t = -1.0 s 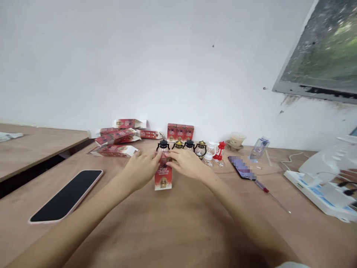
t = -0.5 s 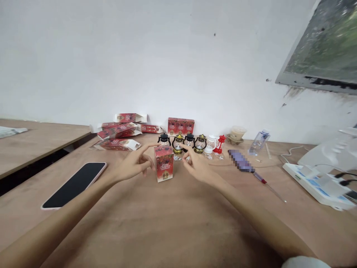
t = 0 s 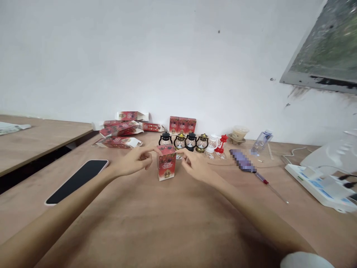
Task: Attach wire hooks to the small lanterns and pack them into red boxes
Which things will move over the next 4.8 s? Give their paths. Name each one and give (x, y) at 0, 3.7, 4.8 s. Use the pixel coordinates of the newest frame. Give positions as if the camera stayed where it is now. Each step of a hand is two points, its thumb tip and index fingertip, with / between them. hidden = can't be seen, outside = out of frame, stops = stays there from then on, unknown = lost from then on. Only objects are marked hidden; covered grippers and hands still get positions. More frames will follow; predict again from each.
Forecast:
red lantern box: (167, 163) (200, 126) (200, 126)
small red lantern: (221, 144) (222, 143) (208, 162)
left hand: (147, 161)/(160, 155) (172, 196)/(180, 177) (199, 245)/(210, 231)
right hand: (185, 160)/(177, 153) (221, 142)/(219, 139) (201, 158)/(197, 167)

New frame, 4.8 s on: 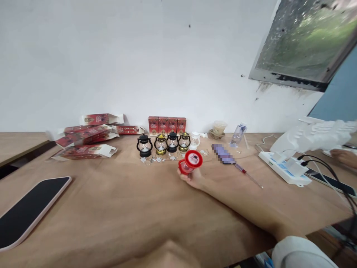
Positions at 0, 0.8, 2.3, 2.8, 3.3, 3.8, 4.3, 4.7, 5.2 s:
small red lantern: (190, 162) (155, 187) (155, 185) (155, 183) (146, 175) (147, 176) (146, 174) (143, 174) (146, 172)
left hand: (185, 256)/(196, 235) (166, 199)/(167, 176) (165, 200)/(163, 186) (164, 199)/(164, 186) (159, 184)/(159, 178) (160, 186)/(159, 179) (159, 182)/(158, 175) (156, 179)/(148, 167) (158, 178)/(151, 169)
right hand: (184, 159)/(180, 168) (161, 177)/(160, 184) (160, 177)/(166, 185) (160, 177)/(164, 187) (177, 167)/(175, 166) (202, 155)/(199, 152) (204, 177)/(198, 171) (171, 194)/(164, 178) (217, 174)/(212, 174)

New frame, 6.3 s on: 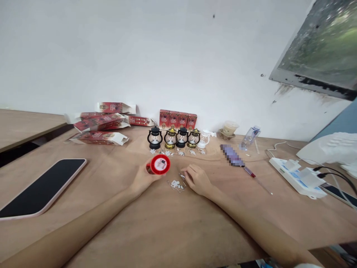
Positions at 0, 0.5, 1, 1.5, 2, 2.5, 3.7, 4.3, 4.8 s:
left hand: (167, 174)/(161, 162) (165, 174)/(161, 160) (167, 174)/(162, 161) (163, 168)/(157, 159) (167, 175)/(156, 161) (165, 174)/(156, 161) (168, 177)/(157, 161) (169, 177)/(158, 162) (167, 175)/(154, 158)
right hand: (186, 173)/(182, 173) (180, 187)/(179, 184) (180, 184)/(179, 183) (188, 175)/(186, 176) (177, 171)/(176, 170) (166, 168)/(164, 167) (183, 186)/(184, 188) (169, 167)/(166, 168) (176, 161)/(172, 162)

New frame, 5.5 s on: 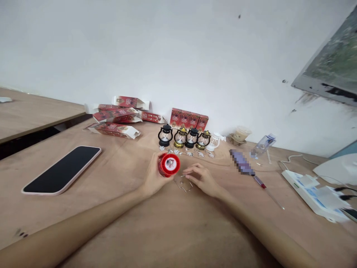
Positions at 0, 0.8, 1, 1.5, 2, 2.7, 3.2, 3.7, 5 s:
white battery cover: (184, 176) (184, 172) (184, 172) (184, 172) (184, 172) (185, 158) (171, 169) stops
right hand: (186, 176)/(183, 175) (187, 173)/(186, 175) (190, 164)/(187, 165) (178, 165)/(179, 160) (187, 163)/(183, 161) (189, 161)/(187, 162) (174, 177)/(170, 175) (175, 177)/(168, 175) (176, 175)/(171, 176)

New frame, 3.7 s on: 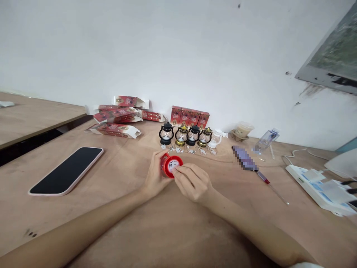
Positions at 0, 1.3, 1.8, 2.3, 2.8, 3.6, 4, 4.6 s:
small red lantern: (171, 166) (172, 166) (171, 165) (172, 166) (189, 154) (178, 163) stops
left hand: (176, 170)/(170, 152) (177, 171)/(172, 153) (177, 170)/(171, 153) (177, 173)/(169, 152) (181, 177)/(168, 150) (170, 170)/(179, 163) (172, 171)/(180, 162) (171, 171)/(178, 159)
right hand: (177, 175)/(170, 173) (178, 173)/(173, 174) (178, 168)/(174, 169) (171, 176)/(173, 157) (186, 160)/(190, 145) (176, 173)/(178, 154) (180, 171)/(179, 154) (179, 171)/(179, 153)

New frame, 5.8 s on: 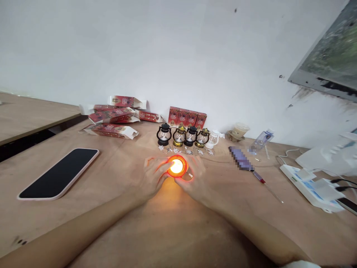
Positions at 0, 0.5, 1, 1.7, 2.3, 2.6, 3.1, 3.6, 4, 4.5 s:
small white plastic tab: (191, 175) (191, 175) (191, 175) (188, 174) (188, 173) (182, 172) hidden hidden hidden (191, 154)
left hand: (167, 172)/(174, 163) (169, 171)/(175, 162) (174, 171)/(171, 155) (172, 174)/(169, 155) (171, 173)/(169, 154) (172, 171)/(169, 153) (177, 175)/(175, 157) (176, 175)/(173, 157) (176, 175)/(173, 157) (174, 173)/(171, 155)
right hand: (178, 174)/(176, 158) (176, 172)/(178, 155) (191, 165)/(185, 153) (191, 175)/(187, 173) (190, 173)/(190, 175) (189, 176)/(184, 174) (191, 175)/(191, 178) (192, 180)/(189, 183) (193, 176)/(186, 176) (193, 156)/(204, 145)

